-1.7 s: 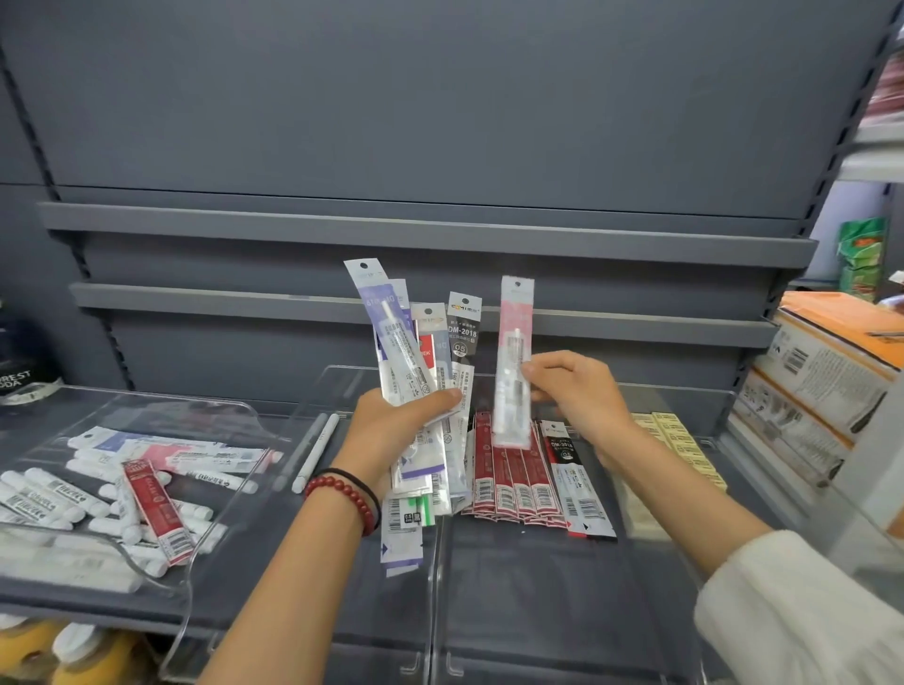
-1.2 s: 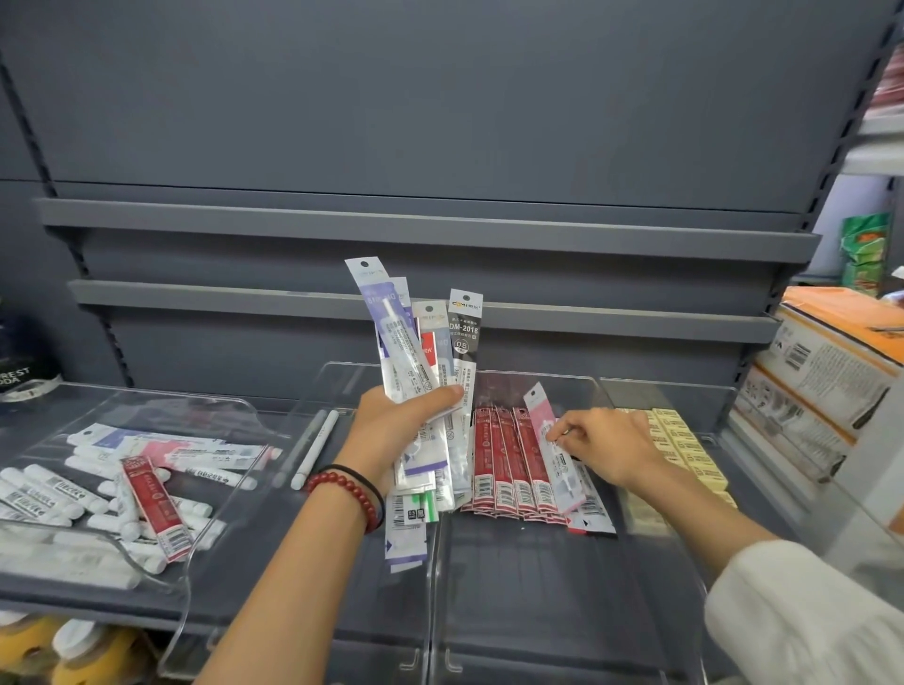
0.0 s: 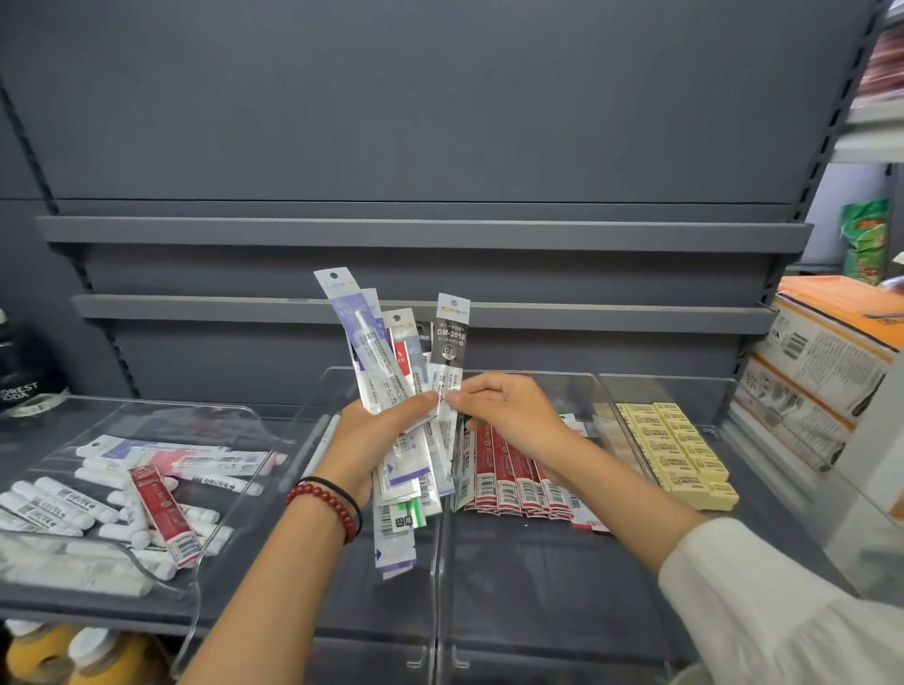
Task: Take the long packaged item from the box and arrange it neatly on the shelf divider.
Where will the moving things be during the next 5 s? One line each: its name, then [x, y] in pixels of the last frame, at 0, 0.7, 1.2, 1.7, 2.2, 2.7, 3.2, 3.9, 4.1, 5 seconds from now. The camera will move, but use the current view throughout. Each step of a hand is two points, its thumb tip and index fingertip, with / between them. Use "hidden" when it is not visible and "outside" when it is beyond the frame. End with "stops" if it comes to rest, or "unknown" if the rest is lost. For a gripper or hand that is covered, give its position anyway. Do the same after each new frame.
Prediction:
wide black and white refill packet: [446, 379] [567, 441] [586, 478] [580, 466] stops
slim black-topped refill packet: hidden hidden hidden [441, 379] [522, 382] [465, 448] [473, 443] [471, 461] stops
lavender refill packet: [363, 343] [360, 343] [359, 340] [349, 345] [348, 340] [341, 343] [347, 343] [351, 352] stops
left hand: [441, 396]/[430, 386] [441, 395]/[424, 384] [437, 392]/[425, 386] [432, 391]/[423, 386] [427, 389]/[414, 384] [418, 391]/[408, 385] [424, 391]/[413, 387] stops
right hand: [446, 394]/[449, 393] [569, 427]/[554, 431] [552, 420]/[549, 423] [444, 401]/[442, 402] [521, 393]/[522, 405] [472, 449]/[472, 462] [480, 444]/[481, 452] [470, 464]/[484, 471] [452, 465]/[483, 479] [455, 464]/[465, 460]

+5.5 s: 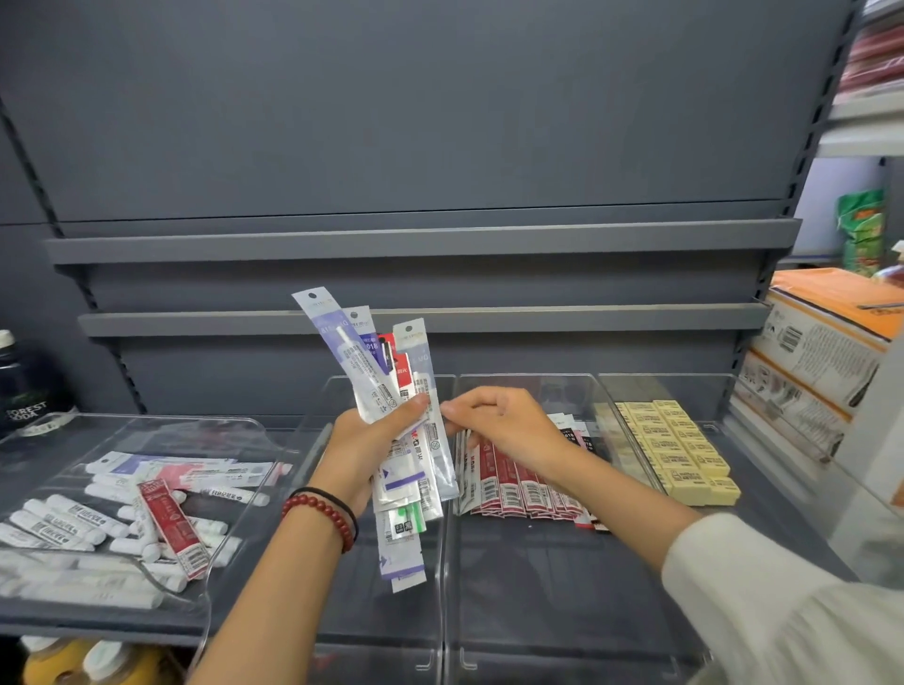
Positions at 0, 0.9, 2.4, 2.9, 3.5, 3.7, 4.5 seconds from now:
pale blue refill packet: [428, 410] [511, 392] [582, 471] stops
red-topped white refill packet: hidden [430, 434] [437, 428] [503, 417] [471, 465] stops
red and green refill packet: hidden [412, 385] [412, 383] [416, 404] [414, 403] [417, 403] [488, 446]
lavender refill packet: [350, 357] [361, 352] [356, 355] [358, 358] [355, 359] [356, 358] [369, 363]
left hand: [429, 398]/[424, 396] [442, 397]/[437, 395] [432, 400]/[423, 398] [428, 404]/[417, 397] [424, 404]/[415, 396] [427, 403]/[416, 397] [430, 419]/[425, 406]
right hand: [439, 407]/[440, 411] [521, 396]/[514, 391] [444, 427]/[445, 428] [515, 413]/[517, 428] [461, 451]/[465, 461] [448, 400]/[450, 412] [496, 432]/[498, 448]

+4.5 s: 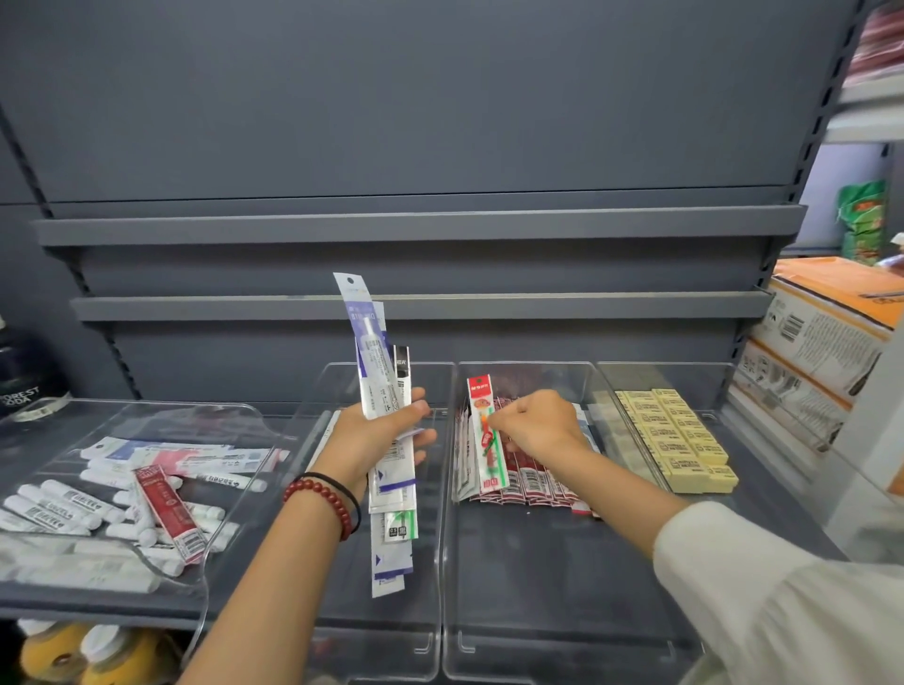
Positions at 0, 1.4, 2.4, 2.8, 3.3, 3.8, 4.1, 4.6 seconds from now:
bunch of pen refill packets: [387, 428] [401, 452] [412, 439] [408, 445] [413, 451] [414, 460] stops
red and green refill packet: [487, 432] [469, 458] hidden hidden hidden hidden hidden hidden
lavender refill packet: [367, 347] [418, 358] [575, 437] [587, 458] [597, 475] [597, 475] hidden hidden
blue and white refill packet: hidden hidden [418, 383] [423, 396] [463, 407] [503, 421] [571, 432] [586, 450]
left hand: [428, 405]/[424, 392] [466, 435]/[451, 417] [417, 378]/[427, 367] [421, 392]/[431, 391] [467, 404]/[462, 385] [476, 401]/[468, 397] [455, 376]/[452, 405] [424, 395]/[439, 404]
right hand: [495, 418]/[497, 435] [412, 374]/[438, 376] [560, 424]/[557, 420] [564, 440]/[572, 433] [478, 380]/[486, 369] [501, 400]/[492, 376] [569, 398]/[550, 393] [584, 420]/[583, 418]

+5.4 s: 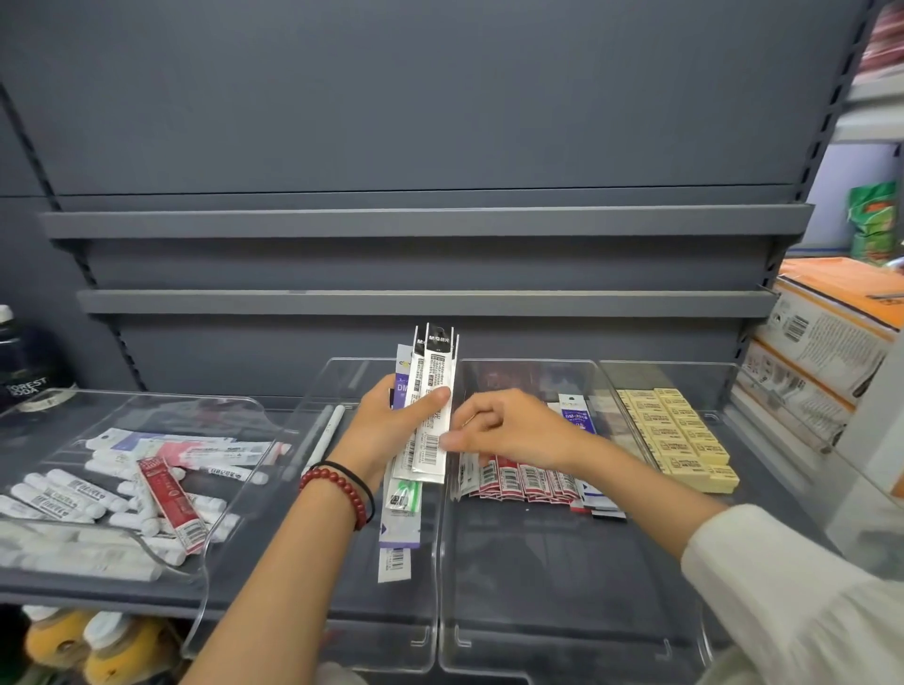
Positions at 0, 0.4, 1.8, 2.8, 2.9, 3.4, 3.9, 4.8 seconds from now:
bunch of pen refill packets: [415, 449] [423, 442] [404, 449] [399, 453] [398, 451] [410, 454] [413, 459] [394, 459]
slim black-topped refill packet: [432, 403] [444, 396] [423, 410] [464, 434] [464, 434] [463, 452] [463, 452] hidden
slim black-topped refill packet: hidden [420, 393] [408, 393] [410, 402] [410, 402] [434, 403] [473, 386] [461, 432]
black-topped refill packet with green print: hidden hidden hidden hidden hidden hidden [432, 417] [402, 405]
blue and white refill packet: hidden hidden hidden hidden hidden hidden [408, 456] [390, 452]
left hand: [449, 391]/[436, 381] [444, 395]/[444, 384] [447, 402]/[437, 385] [435, 392]/[432, 386] [435, 391]/[431, 386] [460, 396]/[456, 388] [451, 396]/[456, 400] [404, 368]/[416, 391]
right hand: [436, 438]/[445, 435] [438, 409]/[452, 396] [445, 385]/[444, 395] [482, 405]/[471, 420] [482, 408]/[474, 422] [447, 387]/[450, 393] [493, 370]/[489, 375] [472, 390]/[468, 407]

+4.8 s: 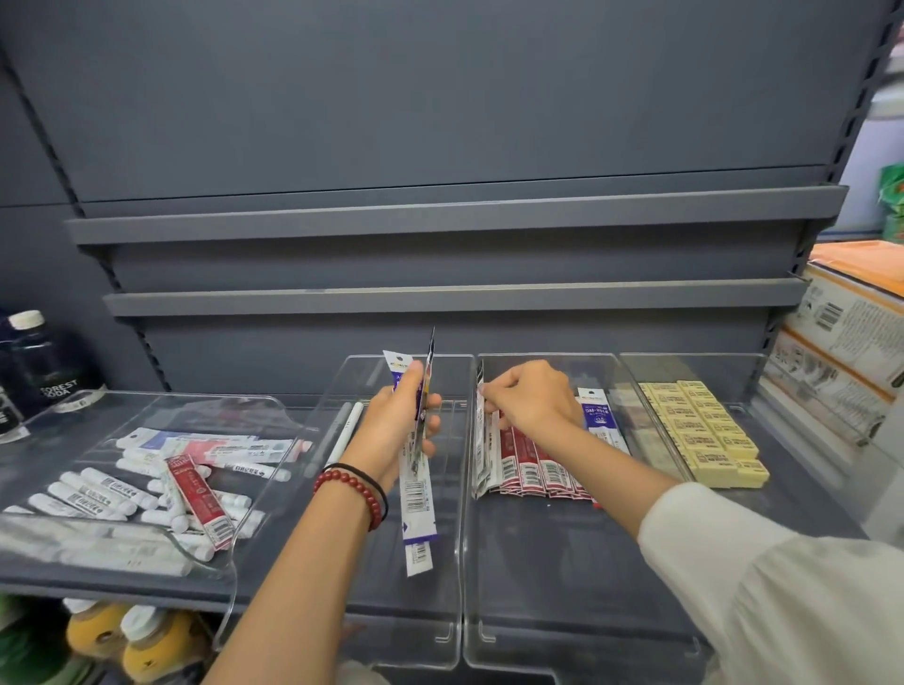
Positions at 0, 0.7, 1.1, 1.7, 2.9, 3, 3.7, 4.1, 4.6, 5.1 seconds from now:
bunch of pen refill packets: [415, 456] [419, 453] [424, 448] [421, 457] [421, 399] [422, 399] [422, 399] hidden hidden hidden
slim black-topped refill packet: [482, 428] [488, 459] [488, 459] hidden hidden hidden hidden hidden hidden hidden
black-topped refill packet with green print: [422, 403] [431, 406] [440, 400] [495, 407] [492, 459] [492, 459] [492, 459] hidden hidden hidden
slim black-topped refill packet: hidden hidden hidden hidden hidden [429, 422] [447, 397] [493, 407] [501, 436] [495, 438]
blue and white refill packet: [411, 449] [407, 446] [415, 443] [418, 442] [418, 378] [419, 377] [403, 386] [400, 402] [407, 398] [415, 394]
left hand: [424, 365]/[435, 388] [439, 387]/[452, 388] [449, 382]/[464, 382] [422, 407]/[420, 396] [416, 357]/[420, 347] [413, 357]/[420, 353] [391, 363]/[408, 361] [399, 384]/[408, 377] [406, 381]/[409, 366] [412, 377]/[418, 366]
right hand: [492, 385]/[488, 403] [442, 393]/[443, 401] [439, 401]/[452, 406] [494, 396]/[502, 396] [450, 413]/[448, 413] [447, 412]/[443, 411] [458, 394]/[453, 399] [509, 398]/[508, 403] [501, 418]/[514, 429] [489, 430]/[498, 423]

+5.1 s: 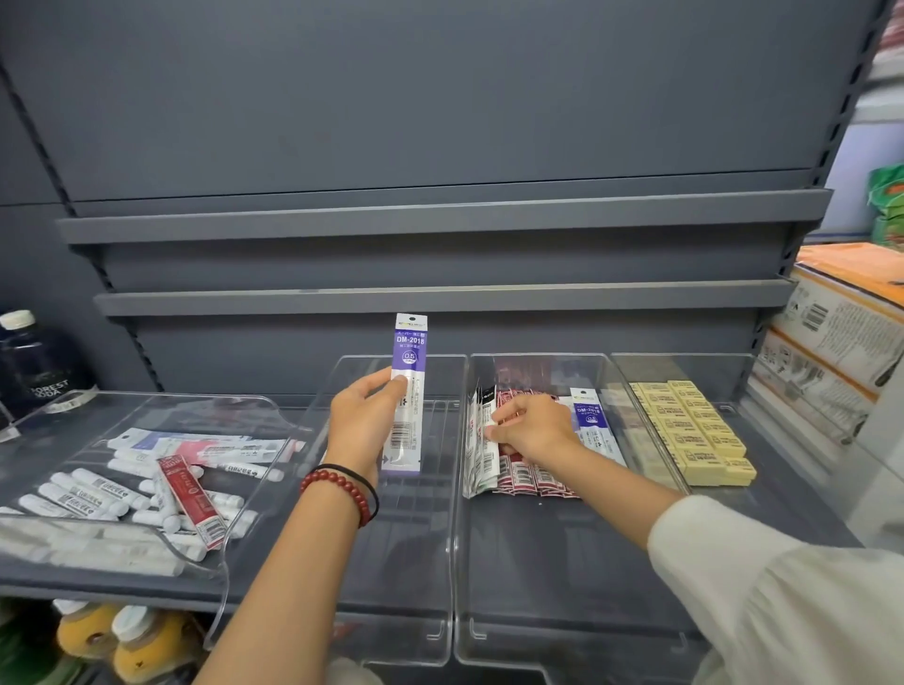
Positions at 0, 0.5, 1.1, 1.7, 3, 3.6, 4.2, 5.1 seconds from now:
blue and white refill packet: [407, 394] [453, 385] [584, 424] [596, 446] hidden hidden hidden hidden
red packet with barcode: [192, 501] [192, 501] [192, 501] [192, 501] hidden [216, 432] [198, 447] [144, 446]
lavender and white refill packet: [181, 442] [181, 442] [181, 442] [181, 442] [181, 442] [181, 442] [165, 438] [120, 419]
left hand: [404, 377]/[411, 366] [447, 366]/[445, 373] [473, 403]/[475, 397] [458, 406]/[461, 402] [213, 478]/[185, 458] [224, 417]/[196, 437] [225, 418]/[143, 451] [169, 441]/[174, 450]
right hand: [481, 429]/[490, 423] [453, 382]/[467, 367] [583, 399]/[575, 407] [569, 420]/[565, 410] [259, 401]/[256, 397] [246, 398]/[236, 395] [245, 396]/[235, 391] [250, 404]/[238, 397]

